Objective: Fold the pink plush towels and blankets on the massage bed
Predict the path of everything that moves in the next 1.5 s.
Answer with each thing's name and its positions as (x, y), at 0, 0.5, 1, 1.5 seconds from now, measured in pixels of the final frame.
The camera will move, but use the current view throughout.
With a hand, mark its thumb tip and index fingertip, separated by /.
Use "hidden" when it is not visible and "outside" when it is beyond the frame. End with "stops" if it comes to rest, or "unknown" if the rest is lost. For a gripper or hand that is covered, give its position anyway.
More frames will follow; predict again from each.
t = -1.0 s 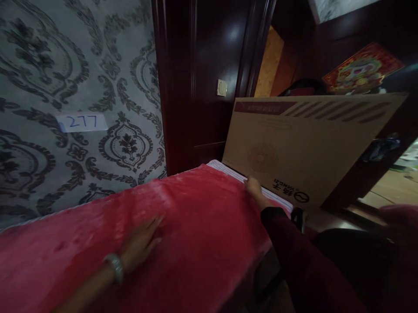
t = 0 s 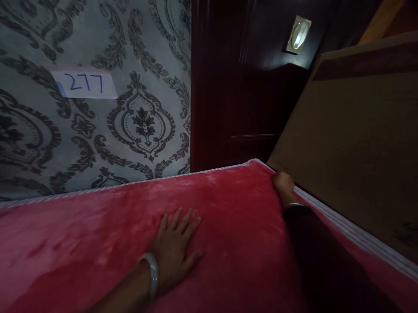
pink plush blanket: (134, 261) (134, 249) (128, 250) (128, 246)
right hand: (273, 177)/(274, 179) (283, 184)/(284, 187) (265, 171)/(262, 168) (298, 189)/(296, 191)

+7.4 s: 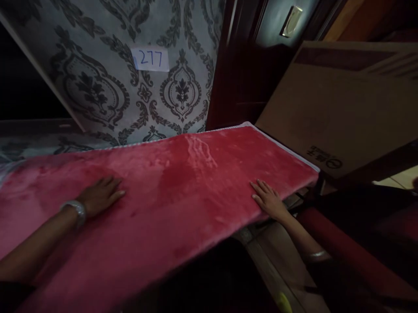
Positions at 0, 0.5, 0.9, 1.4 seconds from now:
pink plush blanket: (160, 190) (168, 198) stops
left hand: (123, 188)/(120, 179) (209, 244)/(207, 241) (208, 238)/(205, 245) (204, 238)/(207, 244)
right hand: (253, 193)/(250, 183) (261, 204)/(255, 199) (266, 200)/(263, 204) (268, 202)/(264, 205)

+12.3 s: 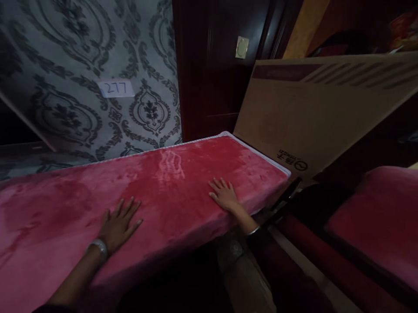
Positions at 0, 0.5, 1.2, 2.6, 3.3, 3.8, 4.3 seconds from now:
left hand: (134, 221)/(137, 205) (142, 222)/(141, 204) (31, 268)/(21, 251) (5, 291)/outside (29, 220)/(29, 209) (103, 189)/(104, 179) (136, 176)/(133, 169)
right hand: (211, 189)/(211, 179) (170, 212)/(170, 197) (171, 221)/(170, 207) (175, 223)/(173, 209) (187, 180)/(186, 175) (144, 178)/(141, 172) (158, 177)/(155, 169)

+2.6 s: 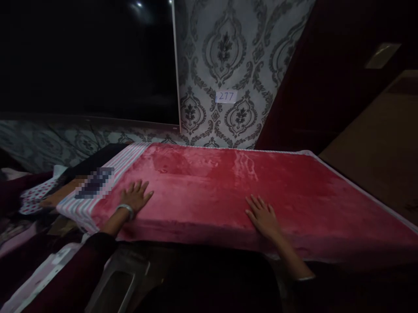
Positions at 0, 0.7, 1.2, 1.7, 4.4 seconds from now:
left hand: (155, 193)/(152, 181) (160, 163)/(160, 158) (193, 161)/(193, 155) (214, 160)/(211, 154) unknown
right hand: (246, 209)/(244, 198) (256, 179)/(254, 175) (220, 163)/(217, 158) (233, 166)/(231, 159) (334, 171)/(335, 168)

